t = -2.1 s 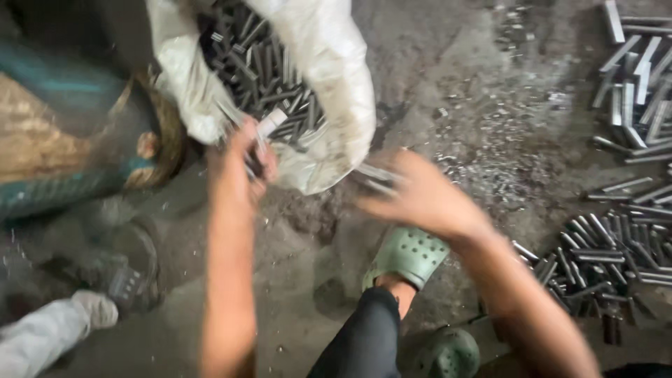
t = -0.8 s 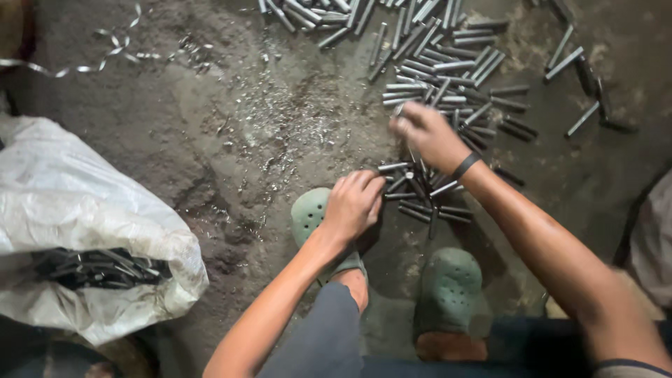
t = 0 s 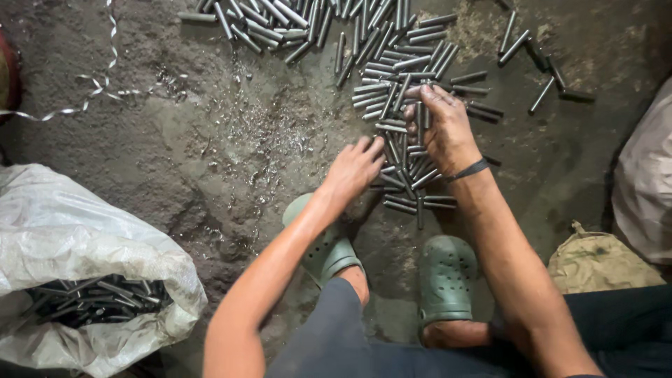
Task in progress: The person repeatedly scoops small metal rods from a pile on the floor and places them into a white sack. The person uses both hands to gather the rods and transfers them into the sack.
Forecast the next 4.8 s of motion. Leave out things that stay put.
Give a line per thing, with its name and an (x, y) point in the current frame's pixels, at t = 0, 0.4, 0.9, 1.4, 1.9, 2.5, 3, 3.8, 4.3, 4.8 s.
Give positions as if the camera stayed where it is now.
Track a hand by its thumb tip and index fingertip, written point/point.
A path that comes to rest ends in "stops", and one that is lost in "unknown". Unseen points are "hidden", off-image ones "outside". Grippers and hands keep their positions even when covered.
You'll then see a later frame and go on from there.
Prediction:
bunch of metal rods: (420, 116) (398, 115) (396, 172) (381, 165) (422, 183) (393, 150) (422, 156) hidden hidden hidden
bunch of metal rods: hidden hidden (358, 155) (363, 159) (386, 159) (403, 221) (400, 212) hidden hidden hidden
left hand: (371, 168)/(377, 157) (361, 176)/(363, 166) (360, 161)/(355, 155) (371, 162)/(369, 144) (385, 162)/(379, 153) (397, 228)/(401, 211) (397, 222)/(396, 204) (183, 223)/(143, 203) (396, 108)/(391, 84) (375, 98)/(372, 83)
right hand: (424, 85)/(409, 92) (388, 107)/(390, 125) (393, 184)/(402, 169) (381, 181)/(386, 175) (416, 198)/(416, 177) (390, 163)/(396, 155) (418, 159)/(416, 173) (330, 121)/(336, 99) (442, 105)/(443, 97) (436, 129)/(435, 91)

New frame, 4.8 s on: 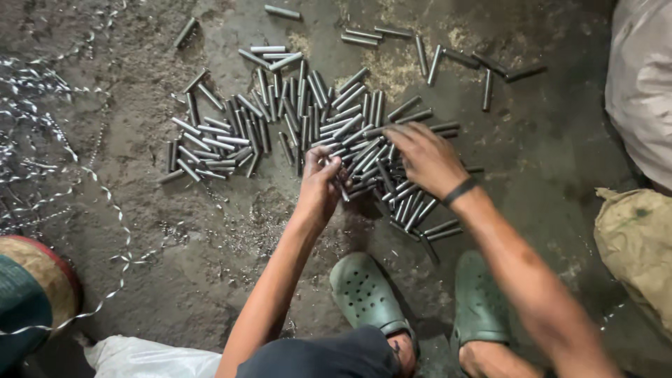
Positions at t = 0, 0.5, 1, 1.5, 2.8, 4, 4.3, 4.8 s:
bunch of metal rods: (335, 173) (341, 151) (358, 152) (304, 215) (341, 157) (329, 183) (334, 177) (280, 273)
bunch of metal rods: hidden (395, 147) (444, 176) (366, 137) (410, 173) (407, 177) (379, 182) (361, 190)
left hand: (340, 159)/(332, 148) (355, 145)/(343, 149) (366, 158)/(361, 145) (291, 182)/(300, 185) (340, 149)/(339, 146) (341, 190)/(330, 170) (336, 185)/(330, 167) (299, 270)/(290, 270)
right hand: (409, 158)/(389, 128) (398, 161)/(391, 134) (435, 162)/(440, 167) (360, 143)/(364, 132) (395, 185)/(400, 174) (400, 179)/(393, 162) (362, 201)/(368, 185) (359, 187)/(349, 179)

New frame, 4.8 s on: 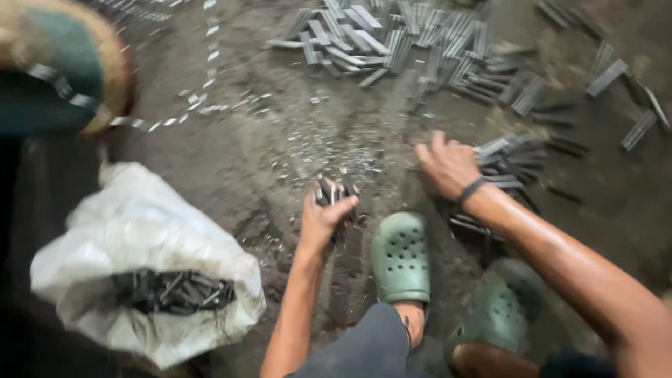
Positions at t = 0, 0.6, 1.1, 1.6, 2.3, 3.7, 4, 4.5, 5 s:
bunch of metal rods: (334, 193) (184, 348) hidden hidden hidden hidden hidden hidden hidden
bunch of metal rods: (433, 166) (325, 208) hidden hidden hidden hidden hidden hidden hidden
bunch of metal rods: hidden hidden hidden (391, 161) (427, 152) (479, 145) (498, 153) (457, 138) (439, 177)
bunch of metal rods: hidden hidden hidden hidden (488, 157) (524, 165) (530, 185) (552, 181) (526, 177)
left hand: (354, 200)/(344, 196) (176, 321)/(178, 320) (126, 260)/(107, 272) (397, 159)/(392, 136) (448, 144)/(449, 119) (502, 151)/(488, 139) (510, 152)/(507, 128) (474, 134)/(478, 128) (450, 178)/(442, 157)
right hand: (432, 163)/(428, 150) (312, 232)/(301, 205) (399, 172)/(400, 143) (440, 175)/(440, 167) (481, 167)/(484, 140) (510, 176)/(528, 163) (511, 192)/(526, 191) (530, 182)/(541, 170) (510, 188)/(535, 165)

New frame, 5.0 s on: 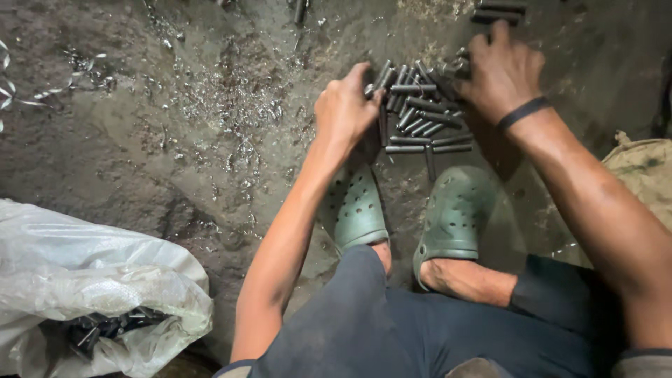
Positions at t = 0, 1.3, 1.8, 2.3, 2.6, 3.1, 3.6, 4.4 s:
bunch of metal rods: (369, 92) (391, 75) (419, 70) (380, 83) (401, 90) (405, 86) (272, 216) hidden
bunch of metal rods: (462, 65) (482, 42) (474, 73) (438, 88) (507, 45) (506, 33) (435, 43) hidden
left hand: (380, 90)/(365, 67) (415, 88)/(405, 71) (412, 81)/(412, 49) (389, 91)/(378, 72) (394, 103)/(405, 77) (391, 87)/(400, 54) (267, 227)/(265, 174) (90, 284)/(71, 306)
right hand: (446, 83)/(470, 46) (451, 47)/(460, 27) (453, 103)/(453, 74) (444, 98)/(439, 73) (483, 30)/(482, 23) (463, 28)/(476, 21) (410, 58)/(418, 51) (332, 96)/(320, 63)

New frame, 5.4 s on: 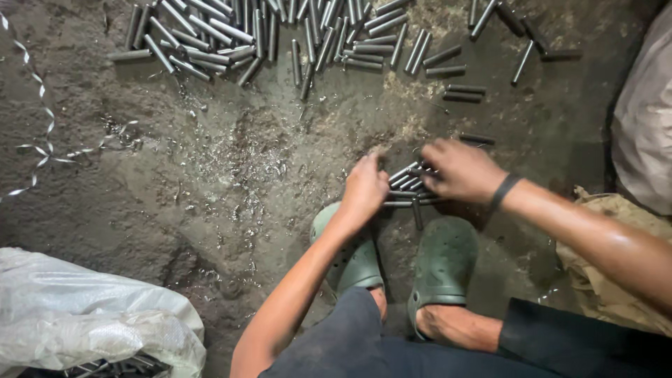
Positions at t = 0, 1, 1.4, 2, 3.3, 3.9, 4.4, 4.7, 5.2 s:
bunch of metal rods: hidden (401, 174) (395, 173) (385, 170) (403, 200) (419, 214) (372, 195) (330, 221) (228, 361)
bunch of metal rods: (428, 170) (444, 152) (446, 157) (435, 161) (462, 163) (492, 134) (465, 135) (456, 98) (320, 120)
left hand: (385, 177)/(381, 150) (399, 174)/(400, 154) (398, 165)/(393, 151) (397, 170)/(401, 163) (401, 212)/(394, 200) (416, 221)/(430, 208) (387, 192)/(391, 167) (344, 208)/(344, 192) (218, 344)/(217, 322)
right hand: (423, 176)/(422, 152) (425, 162)/(433, 144) (424, 176)/(420, 158) (422, 172)/(431, 154) (445, 190)/(440, 171) (463, 142)/(474, 118) (462, 141)/(471, 116) (453, 109)/(462, 81) (324, 153)/(307, 128)

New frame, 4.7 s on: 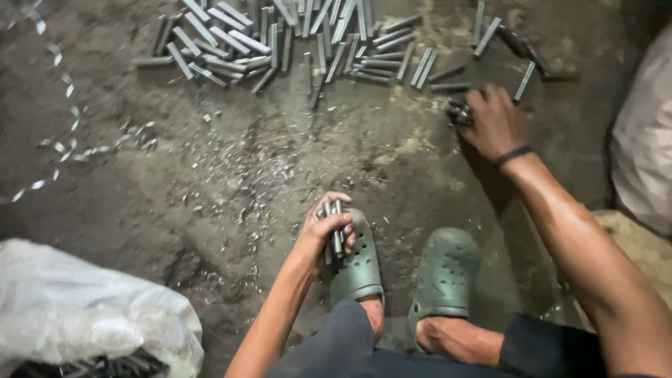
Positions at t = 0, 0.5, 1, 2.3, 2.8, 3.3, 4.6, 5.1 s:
bunch of metal rods: (334, 228) (225, 365) (110, 370) hidden hidden hidden hidden hidden
bunch of metal rods: (460, 113) (328, 129) outside hidden hidden hidden hidden hidden
bunch of metal rods: hidden hidden hidden hidden hidden (165, 65) (203, 74) (175, 94)
left hand: (348, 216)/(349, 200) (217, 346)/(216, 325) outside/(84, 355) (166, 48)/(148, 24) (192, 44)/(172, 21) (161, 25)/(163, 26) (219, 51)/(196, 75) (178, 61)/(188, 75)
right hand: (457, 125)/(466, 97) (331, 161)/(315, 136) outside/(81, 349) outside outside outside outside outside

